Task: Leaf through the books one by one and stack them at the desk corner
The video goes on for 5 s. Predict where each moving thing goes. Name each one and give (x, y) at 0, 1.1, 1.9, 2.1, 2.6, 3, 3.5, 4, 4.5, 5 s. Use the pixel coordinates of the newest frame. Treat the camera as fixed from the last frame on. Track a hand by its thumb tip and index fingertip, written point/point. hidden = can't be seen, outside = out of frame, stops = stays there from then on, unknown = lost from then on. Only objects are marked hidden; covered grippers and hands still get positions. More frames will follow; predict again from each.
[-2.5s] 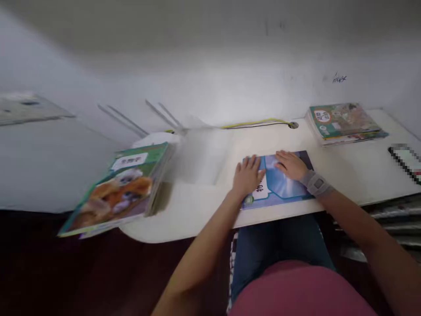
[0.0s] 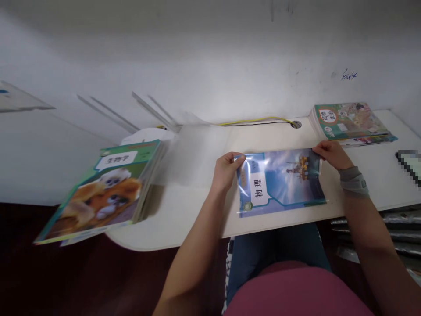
blue physics textbook: (280, 181) (279, 179) (281, 178) (279, 178) (277, 178) (273, 156) (346, 115) (347, 117) (347, 119) (352, 121)
left hand: (245, 157)/(245, 158) (249, 159)/(248, 159) (243, 163)/(244, 167) (234, 198)/(236, 195) (250, 182)/(247, 181) (249, 165)/(242, 158) (322, 120)/(321, 114) unknown
right hand: (312, 148)/(316, 156) (297, 165)/(297, 151) (297, 165)/(298, 151) (297, 164)/(298, 151) (296, 165)/(297, 152) (313, 148)/(303, 146) (304, 153)/(301, 153) (303, 155)/(301, 152) (304, 154)/(301, 149) (306, 155)/(302, 153)

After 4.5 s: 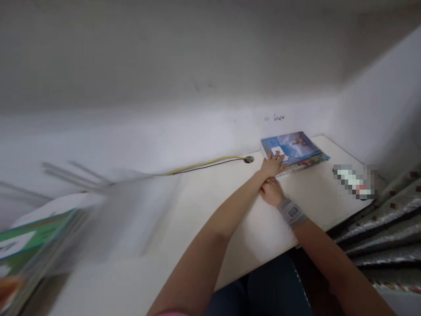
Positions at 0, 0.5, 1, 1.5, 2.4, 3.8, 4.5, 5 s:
blue physics textbook: (291, 148) (282, 156) stops
green biology textbook with monkeys on the cover: (26, 255) (26, 255) (26, 255) (26, 255) (26, 255) hidden outside (168, 276)
clear plastic book cover: hidden hidden (79, 261) outside (172, 265) (126, 309) stops
left hand: (289, 164)/(285, 154) (208, 196)/(208, 187) (135, 232)/(138, 237) (146, 218)/(151, 213) (149, 276)/(156, 263) unknown
right hand: (261, 188)/(259, 182) (264, 187)/(261, 186) (258, 197)/(255, 195) (192, 259)/(198, 224) (281, 232)/(271, 222) (283, 227)/(280, 211) (276, 231)/(275, 216) (279, 226)/(276, 216)

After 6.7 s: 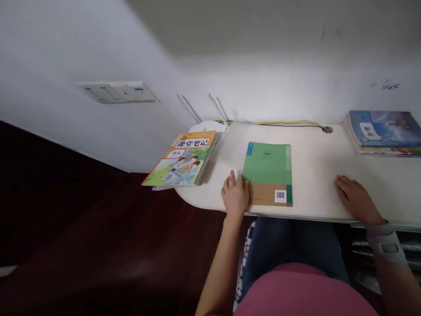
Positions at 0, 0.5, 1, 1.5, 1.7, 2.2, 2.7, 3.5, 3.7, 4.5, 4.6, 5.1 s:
green biology textbook with monkeys on the cover: (268, 173) (268, 173) (268, 172) (267, 169) (278, 173) (280, 172) (283, 172) stops
left hand: (246, 182)/(243, 176) (258, 181)/(256, 166) (285, 198)/(279, 171) (281, 199)/(282, 181) (302, 199)/(303, 179) (307, 195)/(310, 186) (314, 196)/(323, 190) (318, 197)/(327, 190) (319, 200)/(329, 194) (325, 179)/(317, 158) (326, 181)/(318, 159) (320, 178)/(318, 161)
right hand: (339, 190)/(333, 182) (333, 187)/(329, 180) (284, 189)/(286, 197) (289, 182)/(292, 192) (309, 180)/(307, 180) (334, 189)/(336, 179) (332, 192)/(328, 182) (332, 196)/(333, 182) (332, 197)/(335, 179) (329, 196)/(330, 182) (329, 196)/(329, 182) (322, 170)/(321, 159)

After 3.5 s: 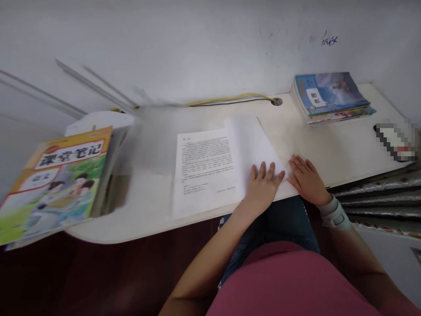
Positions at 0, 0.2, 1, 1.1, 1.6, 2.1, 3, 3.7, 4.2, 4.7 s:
left hand: (274, 183)/(283, 172) (275, 185)/(285, 176) (280, 161)/(270, 139) (280, 163)/(270, 140) (274, 161)/(271, 142) (275, 147)/(270, 133) (276, 149)/(272, 130) (275, 145)/(269, 126) (260, 183)/(254, 163) (266, 180)/(257, 157)
right hand: (287, 179)/(288, 162) (287, 179)/(289, 159) (285, 178)/(284, 163) (285, 178)/(284, 163) (275, 152)/(274, 140) (271, 139)/(271, 129) (275, 138)/(271, 128) (275, 134)/(275, 124) (275, 141)/(275, 131) (289, 158)/(293, 142)

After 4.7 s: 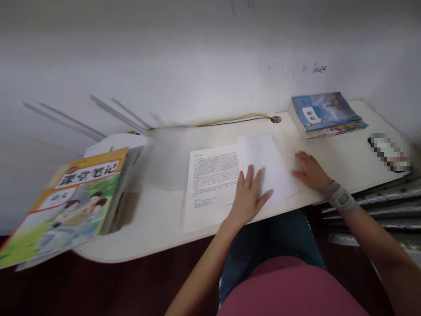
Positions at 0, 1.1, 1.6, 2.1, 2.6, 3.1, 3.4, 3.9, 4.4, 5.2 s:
green biology textbook with monkeys on the cover: (239, 180) (242, 178) (248, 175) (247, 175) (245, 178) (245, 178) (245, 178) (249, 178) (252, 177) (256, 176)
left hand: (267, 194)/(259, 171) (263, 191)/(260, 168) (271, 186)/(268, 164) (234, 182)/(224, 169) (208, 191)/(194, 178) (205, 191)/(194, 179) (205, 191)/(196, 179) (203, 190)/(196, 179) (206, 190)/(200, 181) (204, 190)/(203, 182)
right hand: (290, 172)/(292, 155) (289, 180)/(292, 160) (289, 180)/(292, 160) (289, 179)/(288, 166) (266, 192)/(269, 174) (270, 189)/(272, 174) (251, 199)/(256, 174) (257, 194)/(264, 172) (260, 194)/(267, 172) (266, 191)/(271, 171)

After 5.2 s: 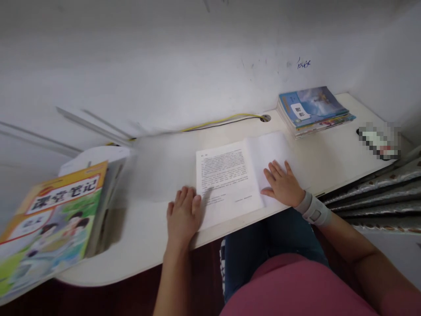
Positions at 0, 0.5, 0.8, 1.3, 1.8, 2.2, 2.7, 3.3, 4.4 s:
green biology textbook with monkeys on the cover: (249, 177) (249, 177) (250, 179) (249, 179) (277, 161) (276, 163) (274, 169) stops
left hand: (196, 197)/(195, 189) (204, 197)/(199, 202) (198, 196)/(196, 201) (274, 170)/(268, 151) (221, 181)/(220, 168) (271, 193)/(256, 173) (268, 199)/(255, 176) (270, 201)/(255, 176) (268, 183)/(266, 194)
right hand: (261, 192)/(264, 171) (256, 205)/(255, 182) (257, 203)/(255, 182) (301, 165)/(277, 157) (303, 172)/(294, 159) (302, 165)/(300, 156) (300, 171)/(297, 162) (304, 171)/(298, 161) (272, 182)/(263, 164)

